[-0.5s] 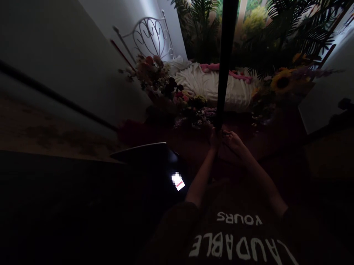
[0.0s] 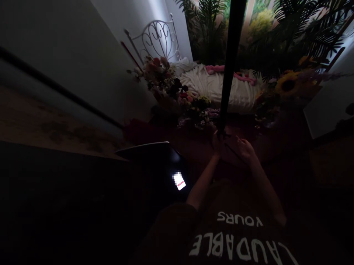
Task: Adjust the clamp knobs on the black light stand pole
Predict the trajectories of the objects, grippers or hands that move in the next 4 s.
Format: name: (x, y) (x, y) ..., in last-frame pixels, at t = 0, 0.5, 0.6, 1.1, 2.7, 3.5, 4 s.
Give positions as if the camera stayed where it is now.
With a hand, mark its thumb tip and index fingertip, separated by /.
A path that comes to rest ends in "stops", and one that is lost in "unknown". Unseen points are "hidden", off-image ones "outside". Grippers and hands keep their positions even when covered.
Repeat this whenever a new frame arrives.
black light stand pole: (227, 88) (225, 81) stops
black light stand pole: (346, 124) (346, 124) (346, 124) (348, 123) outside (351, 120) (347, 121)
left hand: (220, 136)/(218, 132) (250, 150)/(249, 148) (268, 151)/(268, 149) (293, 154)/(294, 149) (294, 154)/(295, 149) (291, 157)/(291, 145) (290, 155)/(290, 147)
right hand: (240, 140)/(238, 137) (284, 168)/(284, 165) (292, 169)/(290, 165) (299, 160)/(304, 167) (322, 128)/(347, 114) (292, 144)/(300, 132) (296, 156)/(309, 147)

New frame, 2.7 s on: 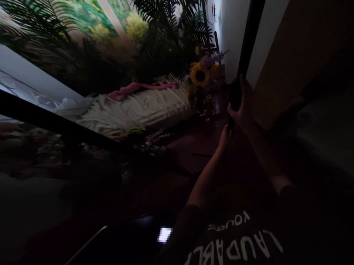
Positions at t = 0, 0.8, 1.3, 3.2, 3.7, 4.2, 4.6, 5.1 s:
black light stand pole: (69, 129) (69, 129) (69, 129) (69, 129) (91, 128) (87, 127) (82, 131) (68, 142)
black light stand pole: (240, 81) (238, 88) (238, 89) (234, 104) stops
left hand: (233, 130)/(231, 125) (234, 133)/(229, 123) (232, 132)/(229, 125) (163, 168)/(164, 164) (164, 160)/(161, 158) (166, 160)/(163, 157) (156, 158)/(156, 155) (130, 152)/(137, 145)
right hand: (228, 105)/(232, 86) (226, 124)/(223, 113) (233, 132)/(235, 120) (205, 157)/(205, 155) (168, 158)/(176, 158) (175, 160)/(174, 160) (176, 162)/(176, 161) (173, 156)/(176, 153)

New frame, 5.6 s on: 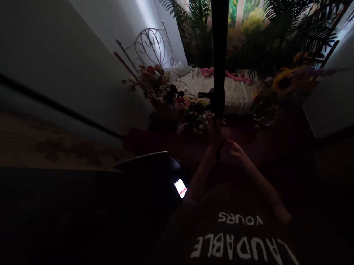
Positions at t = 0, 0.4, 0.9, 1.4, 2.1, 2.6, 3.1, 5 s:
black light stand pole: (335, 137) (335, 137) (335, 137) outside outside outside outside outside
left hand: (217, 117)/(220, 116) (220, 134)/(218, 129) (244, 160)/(240, 153) (295, 156)/(294, 150) (293, 156)/(292, 151) (291, 156)/(293, 151) (294, 155)/(294, 150) (250, 160)/(249, 161)

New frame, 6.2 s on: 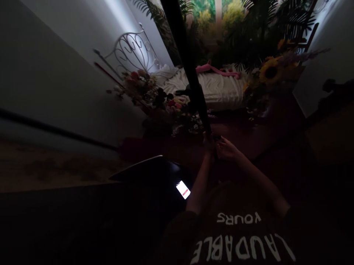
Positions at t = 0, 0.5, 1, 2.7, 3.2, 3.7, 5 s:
black light stand pole: (197, 94) (195, 93) (194, 94) (185, 91) (195, 90) (194, 90) (209, 84)
right hand: (220, 137)/(220, 142) (218, 134)/(218, 137) (218, 141)/(219, 138) (213, 136)/(214, 121) (220, 132)/(219, 131) (220, 137)/(221, 138) (291, 143)/(286, 146)

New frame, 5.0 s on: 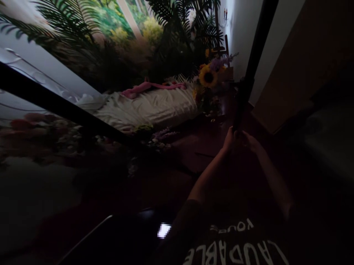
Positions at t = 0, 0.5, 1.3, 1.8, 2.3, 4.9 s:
black light stand pole: (77, 116) (77, 116) (77, 116) (77, 116) (77, 116) (95, 129)
black light stand pole: (246, 90) (246, 89) (249, 85) (247, 88) (247, 88) (235, 109)
left hand: (236, 130)/(236, 127) (236, 131)/(236, 128) (237, 131)/(235, 126) (238, 131)/(233, 122) (237, 131)/(235, 127) (170, 154)/(167, 153)
right hand: (242, 132)/(240, 135) (244, 136)/(241, 132) (232, 104)/(234, 85) (230, 124)/(230, 111) (241, 138)/(246, 127) (178, 161)/(176, 152)

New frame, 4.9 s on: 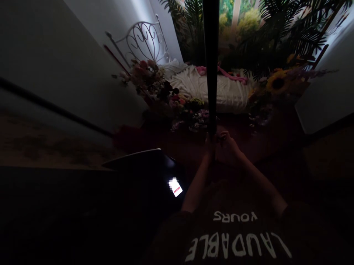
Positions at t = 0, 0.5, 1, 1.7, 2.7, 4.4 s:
black light stand pole: (212, 90) (214, 89) (218, 87) (216, 96) (216, 98) (200, 97)
left hand: (215, 134)/(212, 131) (214, 134)/(214, 131) (214, 134)/(214, 131) (215, 135)/(214, 131) (215, 135)/(214, 133) (251, 149)/(250, 147)
right hand: (219, 143)/(221, 135) (214, 138)/(215, 132) (205, 125)/(212, 129) (212, 129)/(214, 124) unknown

